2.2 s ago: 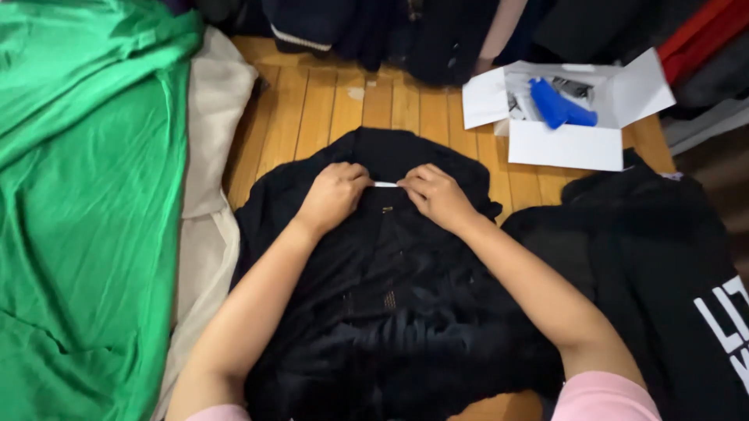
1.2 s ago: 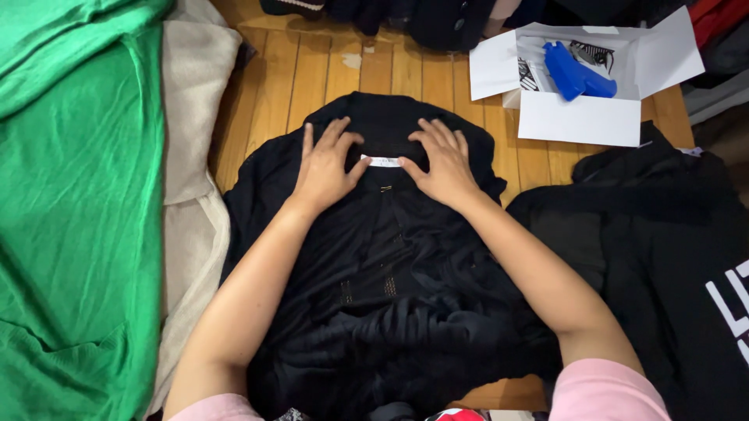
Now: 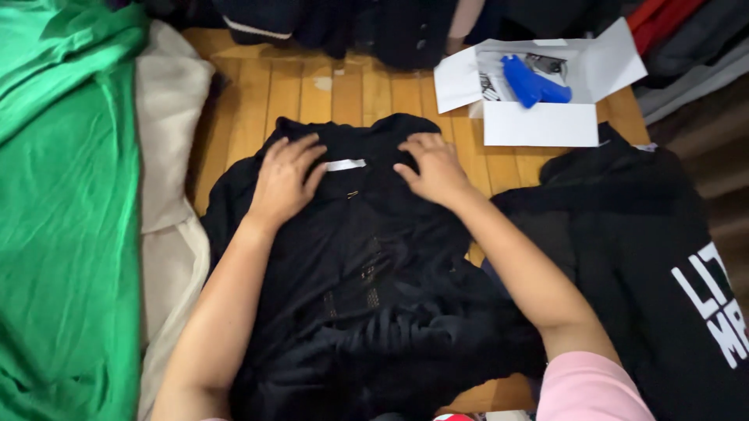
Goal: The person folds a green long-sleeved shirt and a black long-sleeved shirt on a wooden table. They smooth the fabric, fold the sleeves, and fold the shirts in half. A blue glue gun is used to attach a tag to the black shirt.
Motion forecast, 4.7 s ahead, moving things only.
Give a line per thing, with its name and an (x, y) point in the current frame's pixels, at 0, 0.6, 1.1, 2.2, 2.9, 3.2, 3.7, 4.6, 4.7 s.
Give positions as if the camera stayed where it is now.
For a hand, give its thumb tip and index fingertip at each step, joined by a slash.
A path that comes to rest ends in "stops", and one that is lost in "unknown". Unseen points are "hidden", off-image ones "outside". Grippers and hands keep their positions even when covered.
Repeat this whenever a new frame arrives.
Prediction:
black long-sleeved shirt: (357, 271) (373, 253) (363, 239) (361, 280) stops
blue tagging gun: (530, 84) (530, 84) (528, 84) (601, 95) (629, 87) (631, 87) (622, 81) (397, 188) (379, 198)
left hand: (323, 165)/(322, 148) (399, 140)/(397, 116) (400, 140)/(400, 115) (517, 80)/(518, 75) (506, 76)/(507, 81) (513, 67)/(517, 73) (491, 74)/(497, 68) (320, 155)/(312, 140) (321, 156)/(316, 139)
right hand: (400, 165)/(402, 146) (424, 186)/(424, 160) (549, 91)/(542, 65) (597, 120)/(602, 81) (612, 104)/(627, 79) (615, 102)/(628, 79) (604, 95)/(619, 70) (395, 203)/(390, 176) (383, 215)/(373, 182)

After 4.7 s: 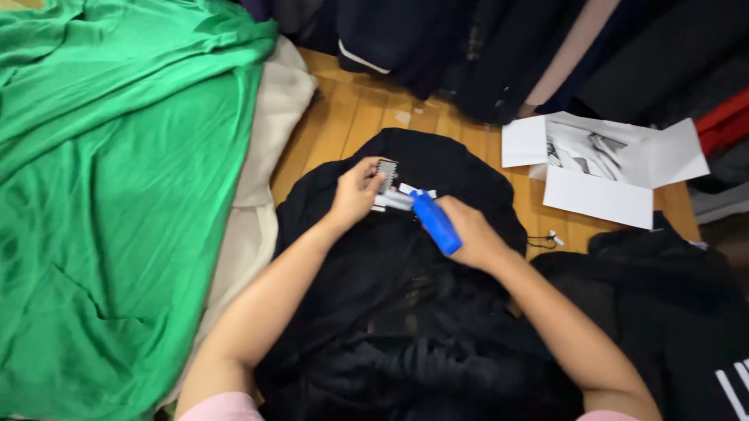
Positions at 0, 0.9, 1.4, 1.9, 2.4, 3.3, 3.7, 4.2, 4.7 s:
blue tagging gun: (434, 222) (442, 219) (438, 222) (484, 203) (510, 199) (490, 202) (490, 203) (488, 200) (480, 202)
black-and-white striped tag: (385, 182) (407, 195) (407, 197) (442, 189) (466, 198) (454, 209) (454, 208) (452, 202) (446, 207)
left hand: (385, 174)/(385, 158) (405, 183)/(403, 175) (406, 184)/(403, 175) (413, 189)/(420, 178) (420, 204)/(418, 195) (428, 192)/(431, 189) (431, 191)/(433, 187) (432, 183)/(434, 179) (431, 183)/(436, 176)
right hand: (433, 239)/(432, 206) (434, 225)/(438, 199) (431, 225)/(436, 199) (457, 212)/(451, 203) (484, 210)/(477, 213) (469, 211)/(469, 220) (468, 210)/(466, 220) (464, 205)/(465, 217) (453, 207)/(456, 219)

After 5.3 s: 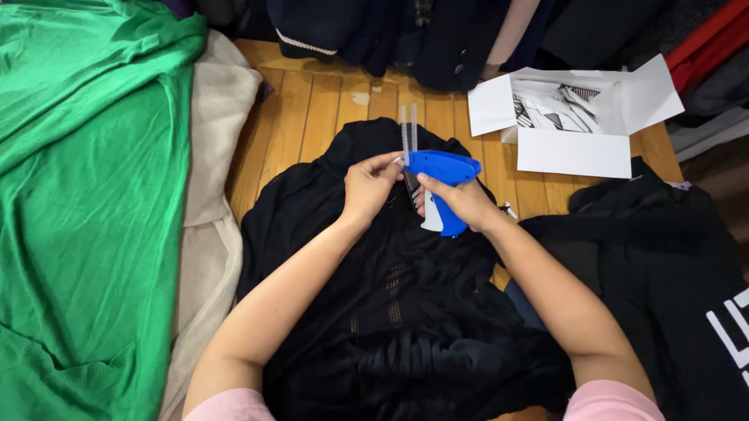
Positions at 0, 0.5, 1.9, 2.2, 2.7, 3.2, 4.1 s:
black long-sleeved shirt: (389, 287) (387, 287) (388, 277) (389, 270) (422, 278) stops
blue tagging gun: (442, 178) (444, 180) (440, 172) (449, 169) (425, 177) (426, 113) (535, 113)
black-and-white striped tag: (413, 187) (416, 186) (396, 175) stops
left hand: (401, 165)/(403, 154) (400, 169)/(401, 154) (318, 146)/(303, 141) (299, 131)/(287, 126) (430, 172)/(423, 178) (410, 106)/(407, 121) (521, 103)/(504, 107)
right hand: (416, 176)/(419, 192) (417, 179)/(426, 199) (446, 186)/(448, 165) (462, 188)/(457, 160) (444, 186)/(440, 154) (570, 131)/(564, 121) (577, 129)/(573, 118)

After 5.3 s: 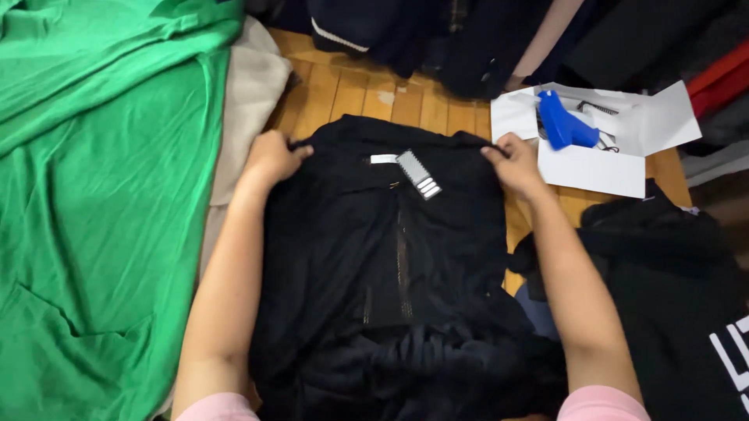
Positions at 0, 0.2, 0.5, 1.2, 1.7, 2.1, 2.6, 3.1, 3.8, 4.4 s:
black long-sleeved shirt: (392, 275) (389, 273) (396, 274) (403, 274) (405, 273) (403, 277) (384, 310) outside outside (86, 157)
left hand: (309, 148)/(295, 145) (299, 133)/(287, 127) (297, 148)/(280, 142) (299, 150)/(293, 142) (314, 154)/(302, 147) (316, 149)/(305, 146) (284, 109)/(287, 109) outside outside outside
right hand: (483, 150)/(493, 152) (494, 152)/(508, 149) (482, 188)/(484, 185) (488, 168)/(488, 163) (474, 168)/(482, 165) (475, 160)/(479, 162) (486, 122)/(482, 130) outside outside outside/(209, 5)

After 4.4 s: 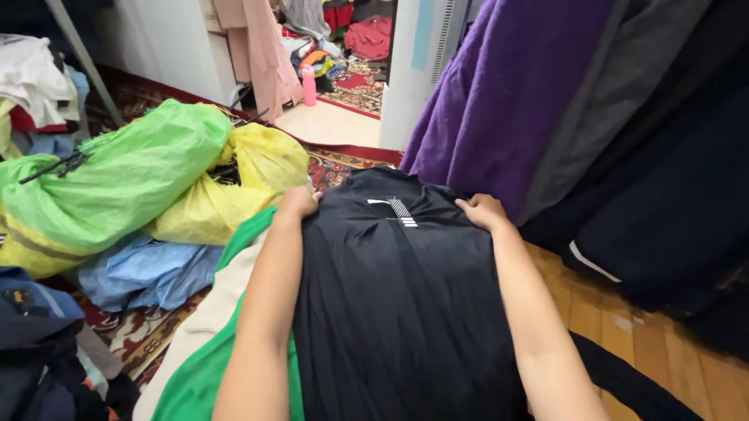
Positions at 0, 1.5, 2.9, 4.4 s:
black long-sleeved shirt: (404, 316) (400, 398) (403, 400) (386, 372)
left hand: (322, 191)/(311, 195) (281, 277)/(266, 277) (293, 254)/(293, 254) (267, 294)/(254, 279)
right hand: (457, 201)/(467, 206) (492, 293)/(504, 292) (526, 311)/(517, 329) (504, 294)/(509, 283)

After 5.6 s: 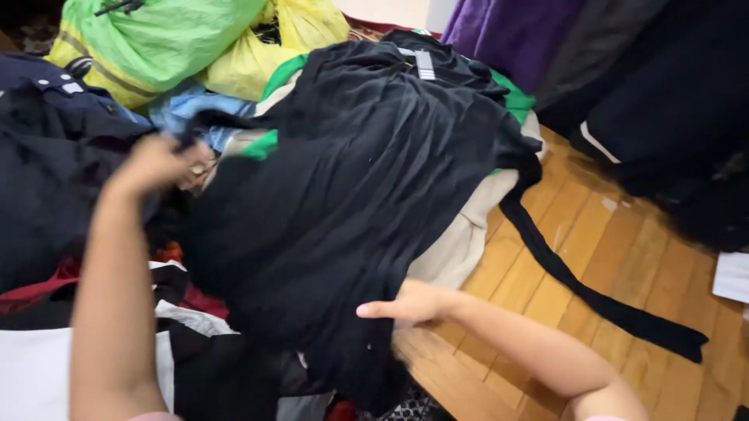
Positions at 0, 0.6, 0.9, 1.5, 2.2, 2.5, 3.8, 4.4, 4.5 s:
black long-sleeved shirt: (351, 199) (370, 187) (363, 163) (378, 135) (387, 133) (370, 164) (390, 172) stops
green long-sleeved shirt: (260, 145) (260, 145) (260, 145) (401, 197) (395, 223) (475, 195) stops
left hand: (210, 151)/(207, 158) (367, 220)/(352, 183) (367, 227)/(386, 186) (333, 163)/(354, 130) (352, 160)/(365, 144) (371, 211)/(377, 203) (369, 23)/(365, 22) (408, 74)/(402, 58) (408, 74)/(400, 61)
right hand: (366, 310)/(359, 284) (408, 285)/(396, 259) (419, 235)/(417, 229) (343, 277)/(338, 260) (347, 336)/(348, 316) (414, 316)/(414, 307) (547, 91)/(549, 94) (514, 108)/(532, 110) (516, 110)/(531, 114)

